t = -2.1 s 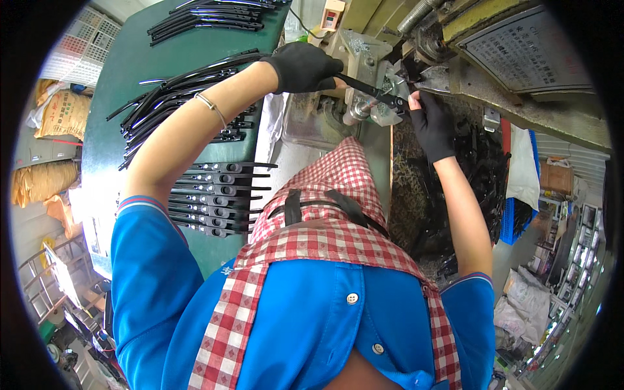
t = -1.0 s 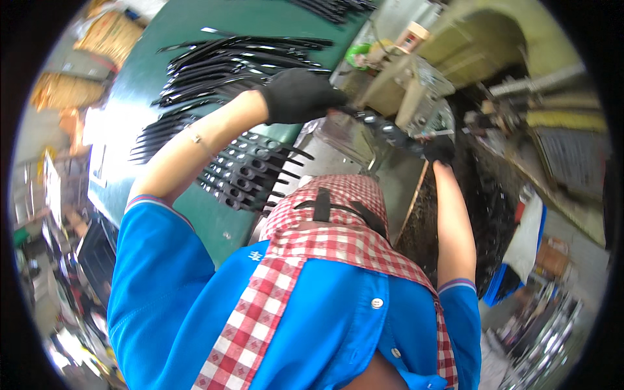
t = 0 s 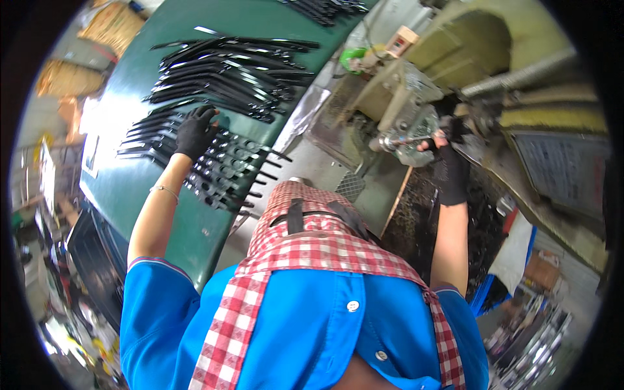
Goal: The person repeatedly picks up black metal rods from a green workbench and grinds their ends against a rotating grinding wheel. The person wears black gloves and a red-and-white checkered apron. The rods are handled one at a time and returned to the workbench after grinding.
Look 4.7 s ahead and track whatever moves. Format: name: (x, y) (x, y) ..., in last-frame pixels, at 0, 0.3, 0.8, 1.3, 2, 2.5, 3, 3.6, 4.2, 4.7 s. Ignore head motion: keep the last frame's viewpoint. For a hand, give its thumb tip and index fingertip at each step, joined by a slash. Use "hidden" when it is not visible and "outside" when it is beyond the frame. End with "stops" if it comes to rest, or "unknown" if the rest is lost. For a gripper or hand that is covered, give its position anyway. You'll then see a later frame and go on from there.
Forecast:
black bent metal rod: hidden (210, 101) (215, 102) (305, 103) (339, 122) (354, 104) (371, 90) (370, 96) (361, 92) (362, 81)
black end bracket: hidden hidden hidden (465, 216) (414, 186) (434, 162) (440, 156) (438, 151) (438, 164) (438, 153)
left hand: (216, 124)/(216, 112) (221, 119)/(227, 106) (210, 107)/(218, 100) (308, 115)/(318, 101) (358, 145)/(342, 126) (380, 130)/(365, 112) (390, 116)/(382, 97) (386, 120)/(380, 104) (376, 115)/(380, 101) (387, 117)/(400, 108)
right hand: (433, 134)/(433, 130) (428, 135)/(428, 132) (434, 177)/(442, 176) (471, 206)/(465, 202) (421, 184)/(422, 194) (439, 163)/(441, 163) (446, 162)/(449, 150) (437, 153)/(440, 151) (401, 181)/(401, 181) (409, 140)/(419, 135)

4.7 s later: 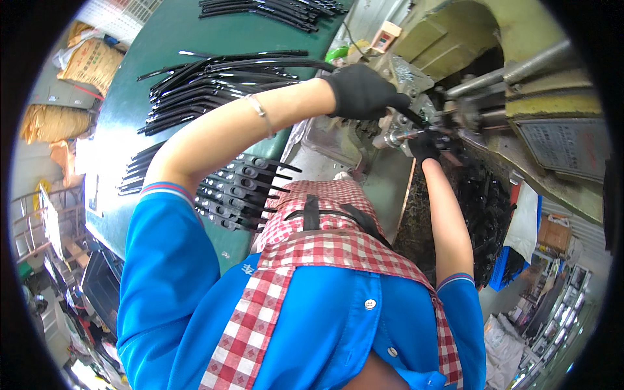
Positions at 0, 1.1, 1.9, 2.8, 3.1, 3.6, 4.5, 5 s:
black bent metal rod: (356, 82) (193, 148) hidden hidden hidden hidden hidden hidden
black bent metal rod: hidden (206, 120) (208, 126) (323, 125) (357, 133) (358, 133) (360, 96) (352, 93)
black end bracket: (439, 138) (252, 163) (251, 162) hidden hidden hidden hidden hidden
black end bracket: hidden hidden hidden (461, 175) (463, 177) (448, 174) (436, 143) (438, 145)
left hand: (387, 113)/(396, 102) (209, 142)/(206, 131) (217, 129)/(224, 117) (348, 138)/(338, 125) (381, 150)/(363, 135) (385, 153)/(368, 137) (388, 116)/(376, 104) (367, 112)/(372, 99)
right hand: (406, 130)/(414, 123) (441, 125)/(439, 121) (449, 160)/(449, 154) (491, 179)/(487, 180) (501, 173)/(491, 175) (479, 163)/(471, 171) (444, 142)/(436, 138) (411, 143)/(416, 139)

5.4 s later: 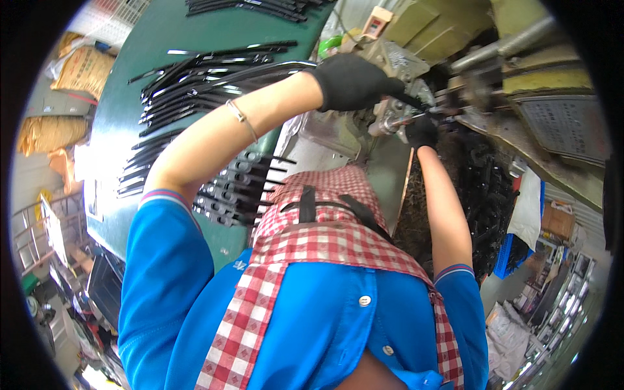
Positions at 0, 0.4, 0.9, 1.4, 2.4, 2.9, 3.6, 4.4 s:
black bent metal rod: (346, 78) (183, 160) hidden hidden hidden hidden hidden hidden
black bent metal rod: hidden hidden hidden (167, 130) (359, 151) (356, 149) (355, 112) (349, 95)
black end bracket: (439, 116) (245, 172) hidden hidden hidden hidden hidden hidden
black end bracket: hidden hidden hidden hidden (461, 171) (456, 161) (451, 121) (447, 126)
left hand: (381, 99)/(393, 92) (205, 159)/(210, 153) (194, 130)/(186, 122) (153, 122)/(152, 121) (297, 151)/(294, 144) (303, 154)/(291, 160) (300, 122)/(294, 108) (307, 98)/(299, 92)
right hand: (404, 119)/(412, 115) (414, 115)/(417, 115) (432, 110)/(429, 106) (449, 207)/(456, 202) (499, 165)/(489, 177) (491, 146)/(481, 166) (490, 116)/(473, 89) (456, 115)/(451, 119)

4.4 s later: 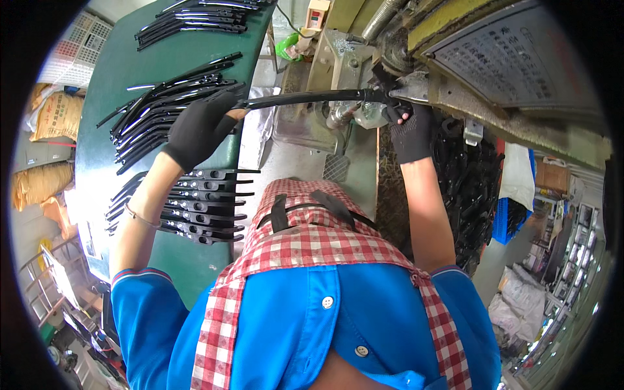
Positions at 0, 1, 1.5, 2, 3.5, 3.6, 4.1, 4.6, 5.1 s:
black bent metal rod: (285, 98) (282, 84) (280, 82) (288, 87) (156, 175) hidden hidden hidden hidden
black bent metal rod: hidden hidden hidden hidden hidden hidden (159, 148) (145, 157) (284, 141)
black end bracket: (400, 103) (407, 103) (396, 108) (393, 111) (211, 165) (211, 165) hidden hidden hidden
left hand: (244, 113)/(239, 107) (249, 90)/(239, 85) (249, 88)/(242, 79) (283, 94)/(286, 84) (174, 150)/(170, 138) (174, 148)/(170, 137) (151, 141)/(148, 146) (155, 154)/(142, 141) (240, 157)/(232, 158)
right hand: (412, 89)/(407, 95) (406, 120)/(423, 98) (379, 120)/(400, 109) (368, 164)/(371, 158) (374, 91)/(372, 92) (375, 92)/(372, 91) (370, 135)/(371, 131) (453, 147)/(465, 141) (474, 151)/(462, 141)

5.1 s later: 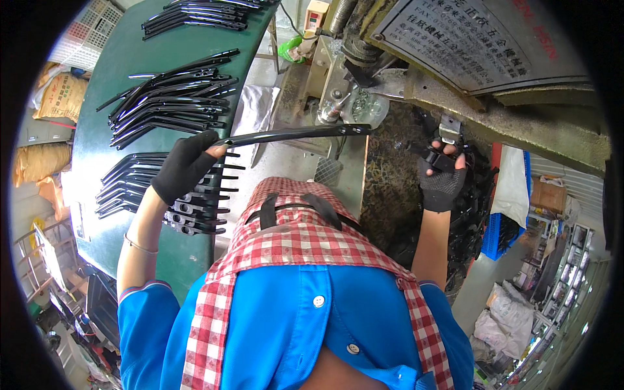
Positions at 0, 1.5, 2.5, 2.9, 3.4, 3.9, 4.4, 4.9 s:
black bent metal rod: (268, 136) (265, 147) (263, 95) (269, 81) (256, 82) (234, 109) (144, 178) hidden
black end bracket: (439, 159) (381, 140) (373, 109) (379, 112) (367, 109) (365, 115) (201, 182) hidden
left hand: (223, 148)/(217, 149) (223, 156)/(210, 168) (231, 99)/(228, 96) (274, 87)/(283, 80) (279, 95)/(281, 81) (275, 117)/(293, 100) (157, 172)/(158, 170) (180, 127)/(179, 119)
right hand: (463, 160)/(451, 149) (393, 123)/(381, 128) (386, 103)/(377, 113) (379, 127)/(373, 125) (358, 110)/(367, 110) (365, 106)/(371, 106) (386, 92)/(385, 91) (365, 94)/(366, 93)

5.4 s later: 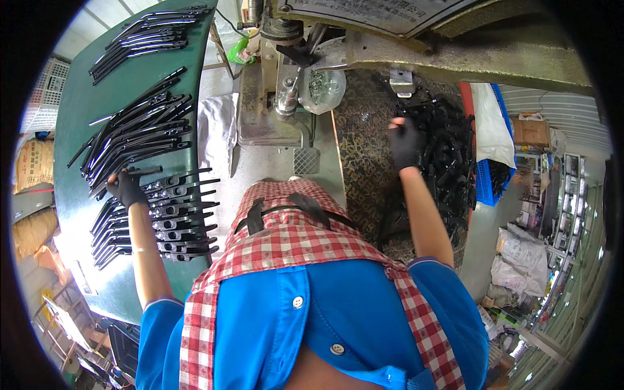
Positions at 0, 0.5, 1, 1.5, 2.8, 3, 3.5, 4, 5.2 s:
black bent metal rod: (129, 175) (183, 143) (241, 134) (230, 136) (217, 143) (222, 142) (220, 93) (216, 85) (215, 76)
black end bracket: hidden (436, 125) (395, 109) (380, 105) (348, 135) (344, 125) (347, 79) (334, 89) (336, 80)
left hand: (122, 169)/(115, 175) (145, 195)/(138, 190) (175, 180)/(176, 171) (168, 185)/(167, 173) (158, 166)/(148, 167) (166, 169)/(161, 176) (157, 125)/(155, 131) (167, 102)/(160, 102) (254, 87)/(266, 67)
right hand: (390, 124)/(394, 119) (429, 123)/(438, 125) (413, 107)/(405, 95) (393, 103)/(381, 97) (343, 156)/(350, 141) (339, 146)/(353, 130) (342, 94)/(348, 79) (330, 108)/(344, 93) (312, 106)/(316, 107)

